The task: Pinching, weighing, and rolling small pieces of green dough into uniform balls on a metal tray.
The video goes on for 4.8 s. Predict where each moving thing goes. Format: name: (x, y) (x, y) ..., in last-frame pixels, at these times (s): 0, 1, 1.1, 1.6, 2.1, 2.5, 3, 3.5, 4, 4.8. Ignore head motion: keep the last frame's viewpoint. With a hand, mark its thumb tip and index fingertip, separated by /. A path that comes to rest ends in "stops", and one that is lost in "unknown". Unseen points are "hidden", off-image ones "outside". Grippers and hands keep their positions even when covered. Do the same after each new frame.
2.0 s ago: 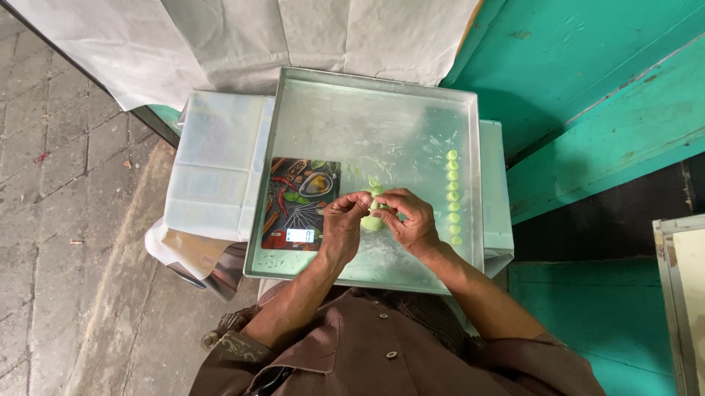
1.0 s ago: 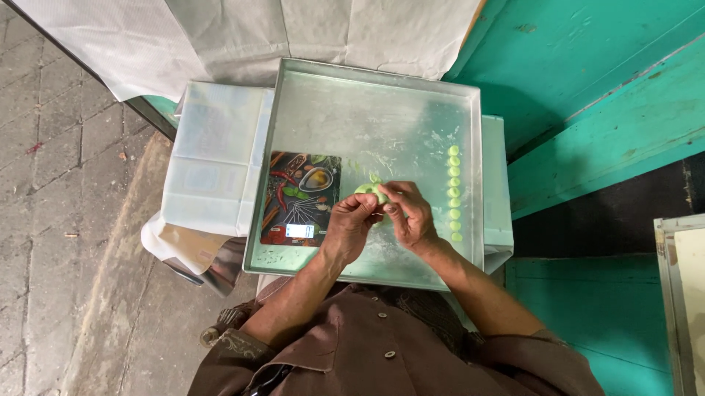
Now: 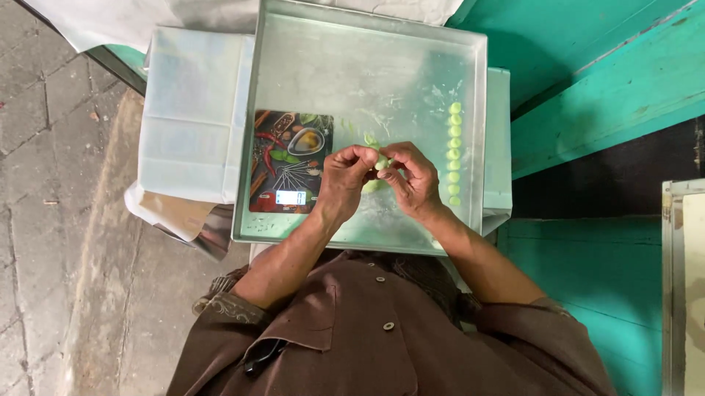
left hand: (381, 152)/(377, 159) (385, 163)/(390, 167) (395, 165)/(394, 169) (395, 165)/(393, 169) (397, 161)/(396, 165) (375, 148)/(391, 157) (385, 158)/(387, 168) (360, 140)/(387, 160) (394, 159)/(394, 168) (396, 161)/(392, 166)

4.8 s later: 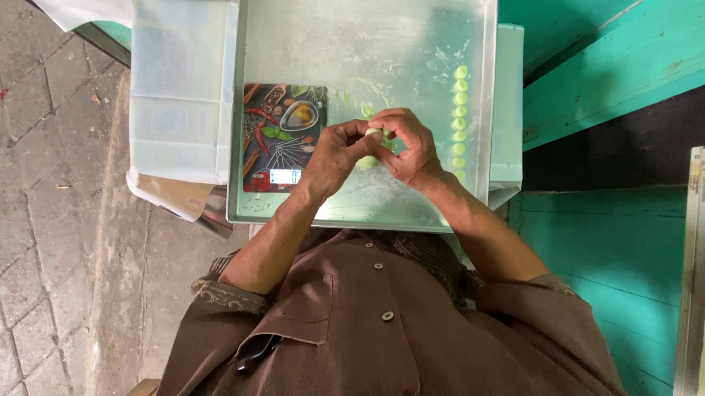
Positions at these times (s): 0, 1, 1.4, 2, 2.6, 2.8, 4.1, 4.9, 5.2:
small green dough ball: (373, 134) (369, 134) (370, 134) (371, 136) (369, 138) (369, 141) (452, 75) stops
left hand: (387, 133)/(384, 138) (364, 129)/(373, 139) (377, 133)/(379, 145) (374, 137)/(377, 142) (356, 127)/(371, 138) (368, 137)/(369, 142) (320, 136)/(332, 136) (310, 151)/(324, 149) (304, 147)/(324, 149)
right hand: (364, 142)/(371, 125) (365, 142)/(369, 122) (358, 145)/(365, 121) (362, 142)/(365, 125) (357, 146)/(364, 128) (354, 154)/(363, 131) (448, 82)/(451, 67) (452, 85)/(453, 72) (464, 76)/(453, 69)

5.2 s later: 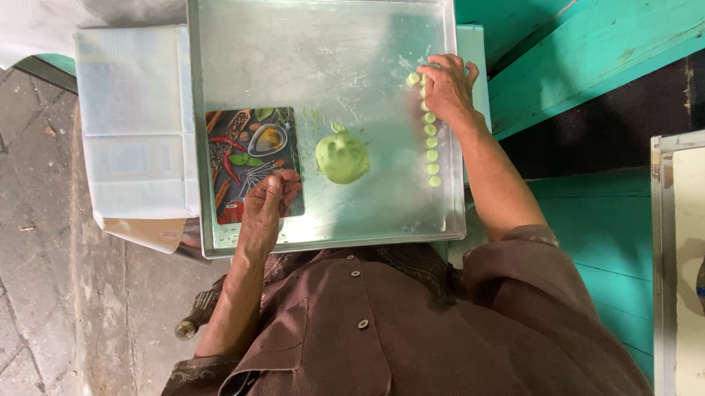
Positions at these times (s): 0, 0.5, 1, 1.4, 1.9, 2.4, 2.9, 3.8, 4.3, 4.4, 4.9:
small green dough piece: hidden hidden hidden hidden hidden hidden (369, 160) (377, 175) (324, 173) (311, 172) (246, 165)
left hand: (275, 180)/(296, 176) (274, 178)/(297, 174) (272, 178)/(296, 176) (272, 179)/(297, 177) (303, 174)/(312, 168) (353, 186)/(360, 151) (357, 176)/(367, 145) (373, 185)/(375, 146) (336, 181)/(330, 169) (293, 166)/(296, 162) (235, 140)/(244, 142)
right hand: (430, 81)/(418, 74) (439, 95)/(414, 80) (441, 100)/(413, 78) (441, 92)/(418, 80) (431, 81)/(418, 73) (366, 171)/(366, 148) (367, 161)/(369, 148) (387, 176)/(383, 165) (368, 182)/(367, 181) (370, 181)/(369, 180) (375, 181)/(373, 182)

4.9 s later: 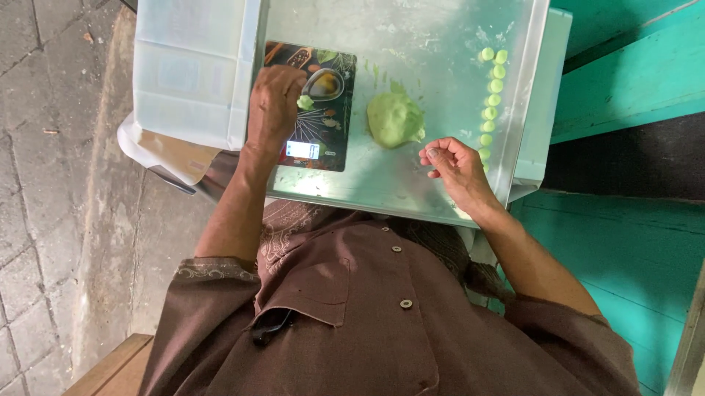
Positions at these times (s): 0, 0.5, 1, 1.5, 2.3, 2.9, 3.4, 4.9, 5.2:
left hand: (299, 75)/(305, 81) (283, 77)/(289, 75) (292, 81)/(301, 76) (306, 83)/(309, 79) (410, 155)/(420, 138) (421, 160)/(424, 156) (315, 101)/(320, 102) (279, 81)/(285, 69) (306, 106)/(300, 91)
right hand: (430, 152)/(426, 153) (429, 152)/(425, 153) (433, 151)/(430, 150) (421, 152)/(432, 134) (421, 135)/(421, 137) (433, 151)/(430, 145) (419, 149)/(419, 151) (429, 144)/(425, 148) (430, 144)/(426, 148)

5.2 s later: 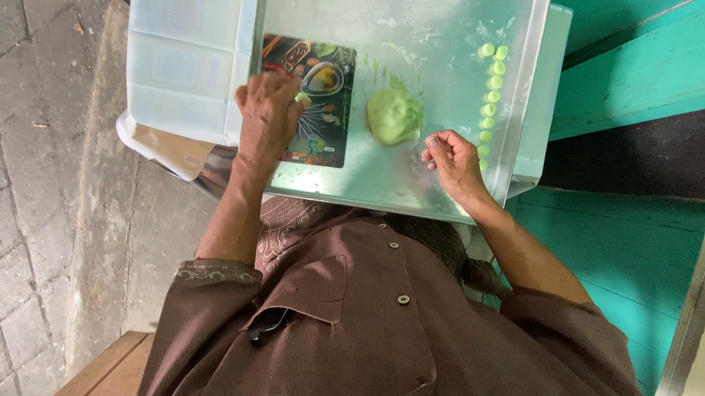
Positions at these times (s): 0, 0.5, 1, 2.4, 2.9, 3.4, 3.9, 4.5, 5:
small green dough piece: (302, 99) (375, 131) (407, 159) (437, 144) (449, 146) (443, 144) (427, 139) (427, 150) (422, 151)
left hand: (306, 101)/(300, 86) (370, 136)/(378, 136) (410, 163)/(408, 151) (433, 129)/(431, 133) (435, 138)/(445, 143) (436, 145)/(439, 142) (423, 138)/(425, 144) (417, 142)/(421, 148) (410, 143)/(412, 151)
right hand: (430, 141)/(426, 145) (406, 162)/(409, 146) (406, 164)/(410, 148) (441, 147)/(448, 128) (448, 146)/(452, 137) (452, 137)/(447, 131) (422, 147)/(421, 146) (425, 152)/(434, 147) (424, 156)/(430, 137)

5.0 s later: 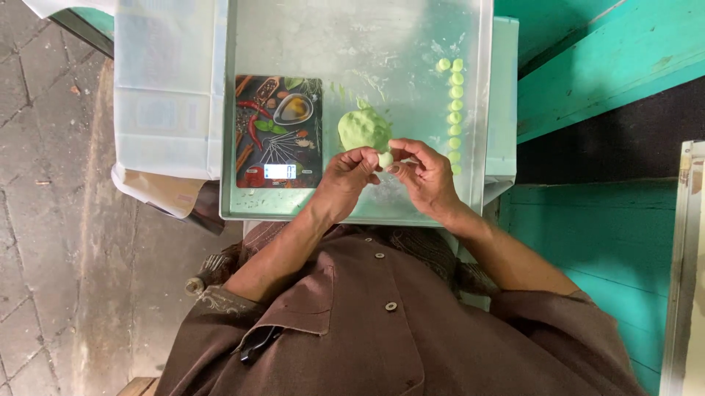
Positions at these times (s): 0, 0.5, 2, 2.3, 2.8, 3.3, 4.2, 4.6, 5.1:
left hand: (375, 154)/(378, 161) (383, 157)/(386, 165) (380, 160)/(381, 165) (377, 152)/(383, 160) (382, 157)/(379, 147) (377, 155)/(384, 161) (377, 157)/(386, 164) (380, 159)/(383, 157) (374, 155)/(378, 157)
right hand: (388, 165)/(391, 146) (397, 163)/(397, 160) (387, 170)/(385, 156) (394, 160)/(392, 155) (392, 160)/(387, 162) (388, 165)/(396, 159) (383, 167)/(389, 149) stops

